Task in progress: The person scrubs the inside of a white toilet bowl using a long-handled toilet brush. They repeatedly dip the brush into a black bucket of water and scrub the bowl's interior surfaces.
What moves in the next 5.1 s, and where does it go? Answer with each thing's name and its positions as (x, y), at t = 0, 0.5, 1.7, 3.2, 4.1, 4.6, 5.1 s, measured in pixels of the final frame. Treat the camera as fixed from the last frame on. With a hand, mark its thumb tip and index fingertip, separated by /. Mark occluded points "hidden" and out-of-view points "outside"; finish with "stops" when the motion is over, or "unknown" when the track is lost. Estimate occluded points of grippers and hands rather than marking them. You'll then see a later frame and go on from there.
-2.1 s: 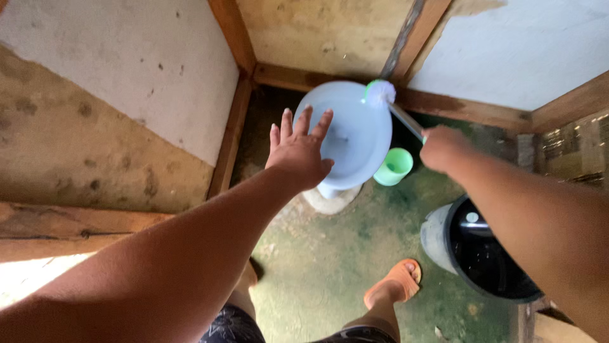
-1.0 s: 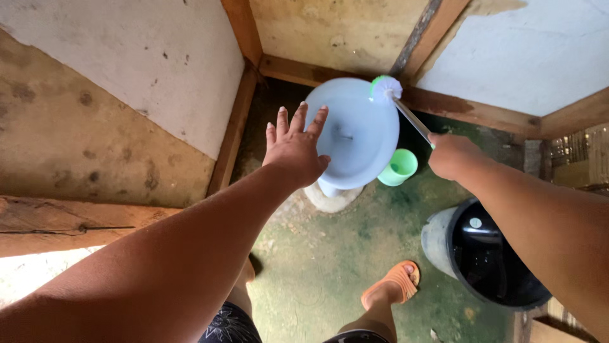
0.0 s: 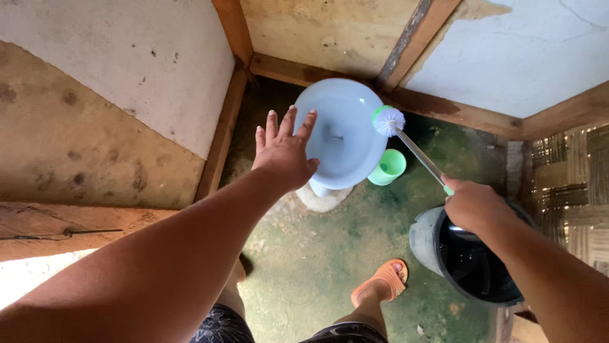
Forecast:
long-handled white and green toilet brush: (418, 152) (406, 152) (396, 135) (412, 198) (420, 171) (429, 194) (419, 198)
left hand: (315, 163)/(313, 109) (315, 165)/(312, 113) (317, 166)/(316, 114) (319, 175)/(321, 116) (317, 180)/(312, 109) (313, 180)/(307, 109) (296, 184)/(284, 113)
right hand: (451, 200)/(445, 174) (438, 205)/(432, 175) (423, 179)/(417, 153) (459, 255)/(447, 222) (460, 208)/(442, 189) (474, 226)/(451, 211) (473, 230)/(444, 217)

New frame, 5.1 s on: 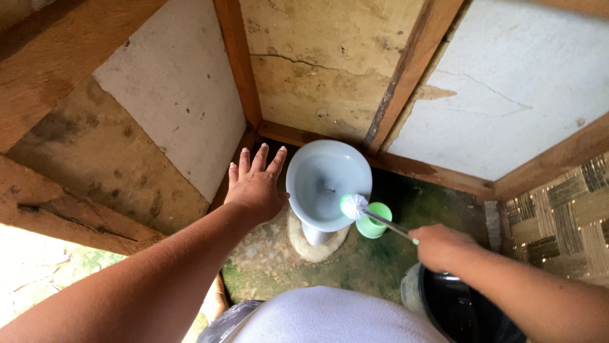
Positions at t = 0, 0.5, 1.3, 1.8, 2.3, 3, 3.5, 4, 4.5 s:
long-handled white and green toilet brush: (385, 222) (380, 227) (376, 247) (378, 251) (381, 238) (392, 229) (375, 214) (371, 210) (352, 220)
left hand: (287, 196)/(283, 147) (283, 193)/(275, 143) (288, 192)/(285, 143) (293, 193)/(293, 143) (294, 190)/(291, 141) (293, 187)/(288, 138) (283, 191)/(277, 142) (268, 194)/(260, 144) (266, 195)/(257, 148)
right hand: (425, 248)/(407, 240) (429, 247)/(407, 234) (424, 270)/(407, 258) (419, 273)/(411, 267) (415, 261)/(413, 260) (430, 250)/(418, 242) (409, 231)/(399, 225) (402, 230)/(396, 230) (394, 251)/(382, 233)

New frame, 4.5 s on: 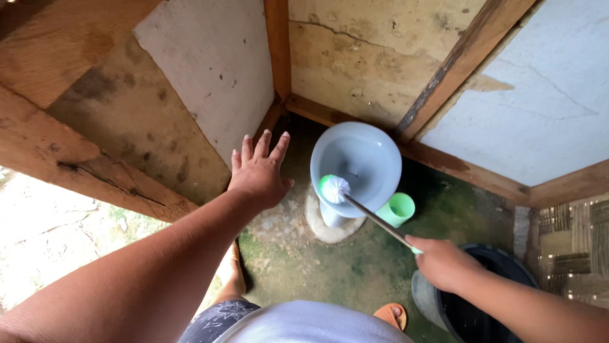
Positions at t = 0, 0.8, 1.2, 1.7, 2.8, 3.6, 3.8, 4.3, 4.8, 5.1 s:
long-handled white and green toilet brush: (374, 217) (348, 180) (350, 170) (352, 172) (354, 175) (357, 170) (355, 181) (366, 175) (351, 175) (351, 160)
right hand: (418, 254)/(405, 233) (376, 214)/(370, 198) (378, 204)/(372, 186) (375, 211)/(371, 191) (375, 209)/(371, 187) (376, 210)/(375, 190) (375, 222)/(373, 205) (384, 205)/(383, 194) (370, 211)/(364, 195) (367, 201)/(367, 182)

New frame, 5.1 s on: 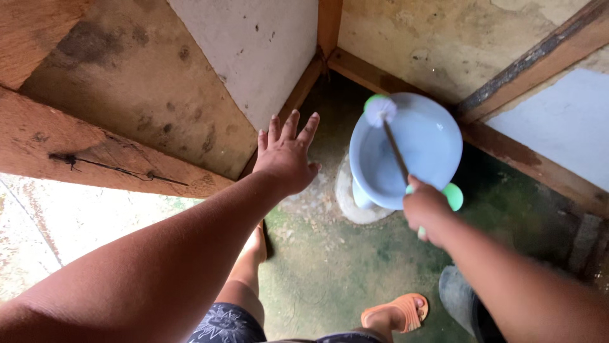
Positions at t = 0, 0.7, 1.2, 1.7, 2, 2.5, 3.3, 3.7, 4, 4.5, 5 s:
long-handled white and green toilet brush: (395, 149) (406, 143) (383, 185) (391, 206) (396, 231) (388, 219) (426, 237) (453, 233) (453, 239) (460, 240) (458, 225)
left hand: (316, 167)/(316, 113) (318, 168)/(316, 115) (317, 171)/(318, 118) (325, 170)/(324, 112) (326, 172)/(326, 112) (323, 167)/(323, 110) (370, 158)/(378, 84) (403, 190)/(397, 109) (392, 209)/(383, 127) (361, 213)/(357, 133) (369, 202)/(351, 130)
right hand: (409, 200)/(410, 176) (420, 194)/(418, 168) (409, 243)/(412, 218) (424, 273)/(418, 240) (440, 291)/(427, 256) (428, 285)/(418, 250) (470, 279)/(454, 256) (510, 286)/(484, 247) (515, 297)/(493, 261) (530, 286)/(515, 263) (532, 257)/(505, 236)

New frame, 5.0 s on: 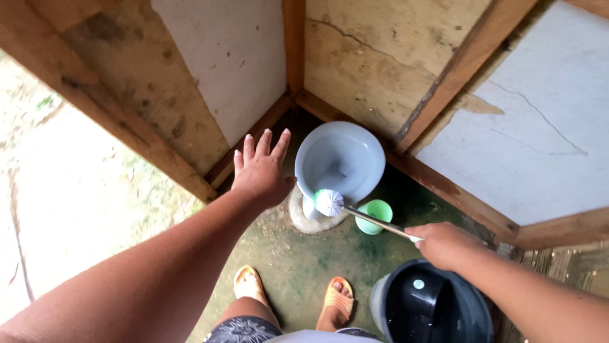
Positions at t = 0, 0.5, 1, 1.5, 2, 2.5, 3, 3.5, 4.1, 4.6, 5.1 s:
long-handled white and green toilet brush: (372, 220) (359, 205) (339, 196) (348, 218) (388, 241) (371, 222) (361, 217) (372, 225) (393, 225) (400, 219) (402, 232)
left hand: (294, 180)/(286, 129) (296, 178)/(283, 128) (295, 166)/(287, 117) (282, 166)/(280, 119) (293, 164)/(289, 116) (301, 168)/(298, 121) (296, 167)/(294, 119) (301, 165)/(300, 118) (309, 167)/(312, 119) (317, 172)/(320, 124) (329, 177)/(333, 128)
right hand: (418, 245)/(405, 232) (397, 228)/(386, 216) (370, 224)/(362, 211) (390, 255)/(380, 238) (441, 286)/(427, 263) (409, 258)/(397, 241) (398, 252)/(390, 235) (407, 258)/(399, 241) (440, 265)/(420, 248) (449, 260)/(428, 241) (453, 275)/(433, 255)

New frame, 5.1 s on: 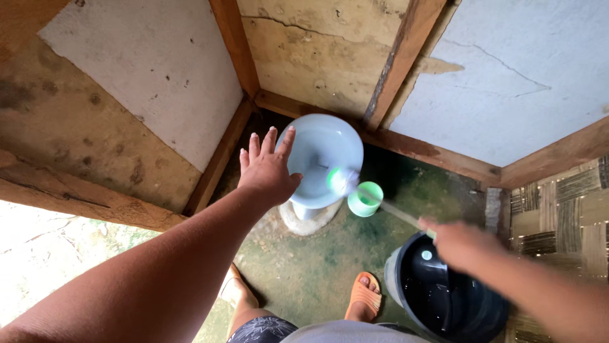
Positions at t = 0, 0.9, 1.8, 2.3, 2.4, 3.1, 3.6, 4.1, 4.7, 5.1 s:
long-handled white and green toilet brush: (388, 208) (396, 207) (392, 210) (359, 233) (374, 225) (389, 202) (389, 207) (391, 199) (369, 196) (364, 202)
left hand: (300, 178)/(290, 127) (302, 180)/(293, 128) (309, 149)/(299, 83) (295, 148)/(294, 90) (295, 149)/(294, 92) (291, 149)/(288, 91) (286, 149)/(280, 92) (282, 150)/(276, 93) (279, 152)/(271, 95) (277, 153)/(270, 94)
right hand: (446, 238)/(423, 222) (436, 242)/(422, 217) (434, 232)/(416, 224) (405, 272)/(385, 250) (419, 263)/(400, 241) (447, 251)/(417, 227) (447, 255)/(412, 228) (445, 245)/(415, 220) (413, 214)/(397, 203) (400, 229)/(380, 218)

